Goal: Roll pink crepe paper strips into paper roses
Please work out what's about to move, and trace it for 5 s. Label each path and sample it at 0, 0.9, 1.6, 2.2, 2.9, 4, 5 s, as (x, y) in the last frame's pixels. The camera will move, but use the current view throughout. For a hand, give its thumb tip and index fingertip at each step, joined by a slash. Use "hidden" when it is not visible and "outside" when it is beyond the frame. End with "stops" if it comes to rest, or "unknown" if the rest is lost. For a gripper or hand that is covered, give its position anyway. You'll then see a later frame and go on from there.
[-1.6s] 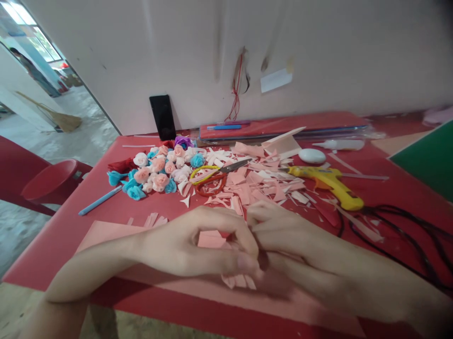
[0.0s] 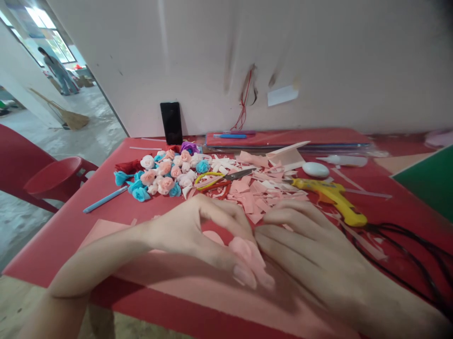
pink crepe paper rose: (249, 261) (275, 223) (274, 177) (274, 175) stops
pink crepe paper petal: hidden (247, 241) (247, 241) (250, 236) (252, 183) (252, 178) (251, 179)
left hand: (251, 289)/(267, 271) (243, 206)/(259, 215) (244, 246)/(246, 235) (241, 225)/(242, 230) (243, 212)/(243, 212) (219, 233)/(224, 231) (215, 240)/(217, 239)
right hand: (267, 239)/(252, 255) (270, 210)/(248, 211) (264, 188)/(247, 198) (266, 186)/(251, 202) (265, 188)/(261, 207) (267, 185)/(254, 199) (268, 188)/(254, 197)

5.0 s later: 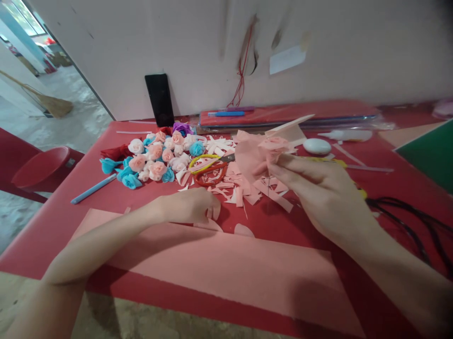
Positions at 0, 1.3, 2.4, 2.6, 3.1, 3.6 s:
pink crepe paper rose: (274, 148) (273, 152) (288, 214) (281, 198) (259, 194) (252, 211)
pink crepe paper petal: (248, 156) (247, 163) (229, 168) (232, 162) (237, 172) (232, 177)
left hand: (211, 224)/(213, 223) (240, 234)/(247, 231) (216, 169)/(205, 180) (217, 175)/(241, 189) (261, 210)/(254, 230) (266, 234)/(262, 236)
right hand: (267, 166)/(251, 177) (266, 168)/(252, 183) (268, 200)/(251, 217) (260, 201)/(248, 226) (247, 210)/(253, 242) (248, 228)/(241, 261)

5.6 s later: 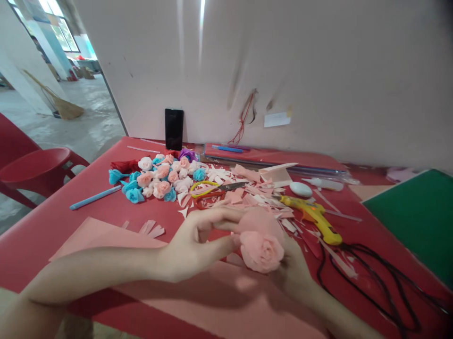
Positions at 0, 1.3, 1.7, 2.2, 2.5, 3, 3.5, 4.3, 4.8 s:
pink crepe paper rose: (263, 250) (247, 233) (247, 221) (262, 215) (256, 217) (252, 224) (245, 229) (227, 251) (223, 263)
pink crepe paper petal: (258, 221) (246, 207) (245, 201) (241, 212) (239, 212) (237, 206) hidden hidden hidden
left hand: (247, 240)/(258, 234) (246, 242)/(248, 212) (249, 235)/(250, 197) (248, 224)/(240, 226) (252, 227)/(238, 227) (248, 232)/(222, 223) (247, 244)/(223, 218) (246, 268)/(271, 230) (235, 265)/(267, 269)
right hand: (244, 236)/(221, 237) (243, 234)/(245, 228) (243, 230)/(242, 241) (252, 233)/(253, 239) (240, 234)/(244, 246) (239, 239)/(240, 258) (234, 243)/(241, 254) (250, 255)/(243, 274) (250, 268)/(241, 291)

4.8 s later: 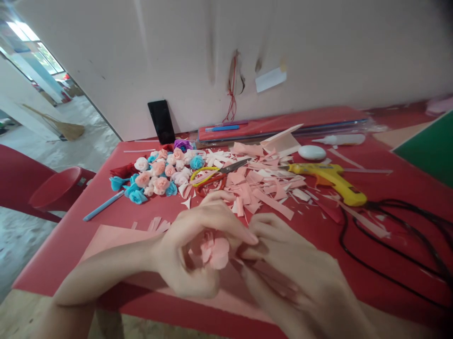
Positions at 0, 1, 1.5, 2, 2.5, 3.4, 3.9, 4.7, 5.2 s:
pink crepe paper rose: (214, 250) (213, 227) (228, 226) (226, 225) (232, 226) (241, 214) (239, 216) (235, 218) (240, 225)
pink crepe paper petal: hidden hidden hidden hidden hidden hidden hidden (256, 235) (254, 255)
left hand: (225, 251)/(252, 251) (225, 239)/(253, 222) (225, 229)/(238, 198) (240, 224)/(225, 219) (230, 237)/(228, 245) (239, 234)/(226, 229) (230, 219)/(229, 222) (227, 228)/(219, 238) unknown
right hand: (246, 251)/(237, 276) (250, 237)/(231, 249) (245, 223)/(240, 246) (249, 226)/(242, 248) (254, 233)/(247, 265) (245, 222)/(244, 250) (240, 223)/(236, 238) (233, 235)/(222, 258) (237, 242)/(241, 266)

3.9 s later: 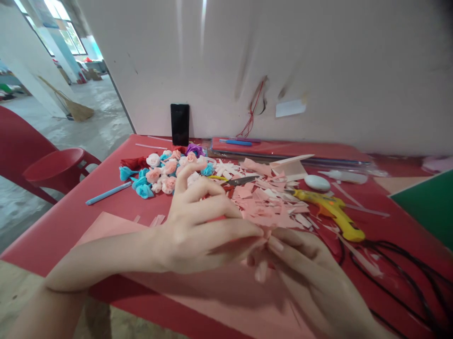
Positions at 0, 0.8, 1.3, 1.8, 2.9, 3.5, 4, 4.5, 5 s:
pink crepe paper rose: (263, 228) (258, 230) (255, 237) (261, 238) (238, 280) (235, 277) (234, 272) (240, 275) (235, 278)
pink crepe paper petal: hidden (279, 250) (268, 268) (279, 266) (265, 292) (259, 288) (259, 283) (266, 289) (260, 292)
left hand: (255, 229)/(255, 232) (254, 237)/(243, 246) unknown
right hand: (263, 235)/(257, 249) (252, 245)/(234, 266) (252, 253)/(251, 277) (261, 256)/(262, 286) (261, 264)/(249, 290) (261, 264)/(249, 290) (264, 260)/(261, 294) (272, 262)/(259, 291) (264, 266)/(255, 295)

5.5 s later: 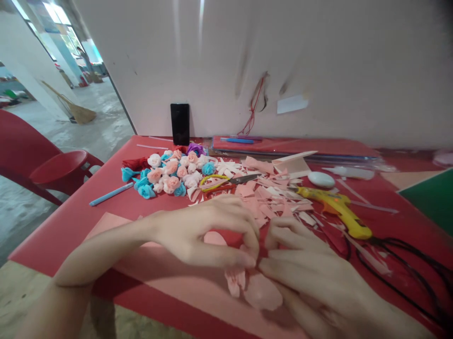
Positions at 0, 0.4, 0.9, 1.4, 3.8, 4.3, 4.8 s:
pink crepe paper rose: (236, 279) (232, 282) (233, 289) (238, 304) (242, 293) (259, 236) (269, 247)
pink crepe paper petal: (263, 293) (254, 288) (250, 286) (254, 303) (268, 293) (288, 253) (275, 281)
left hand: (260, 263)/(251, 271) (259, 274)/(242, 277) (263, 276)/(241, 280) (267, 294)/(252, 297) (260, 280)/(245, 285) (270, 269)/(278, 213) (270, 256)/(277, 230)
right hand: (270, 261)/(257, 293) (254, 268)/(250, 299) (253, 275)/(227, 292) (251, 281)/(249, 319) unknown

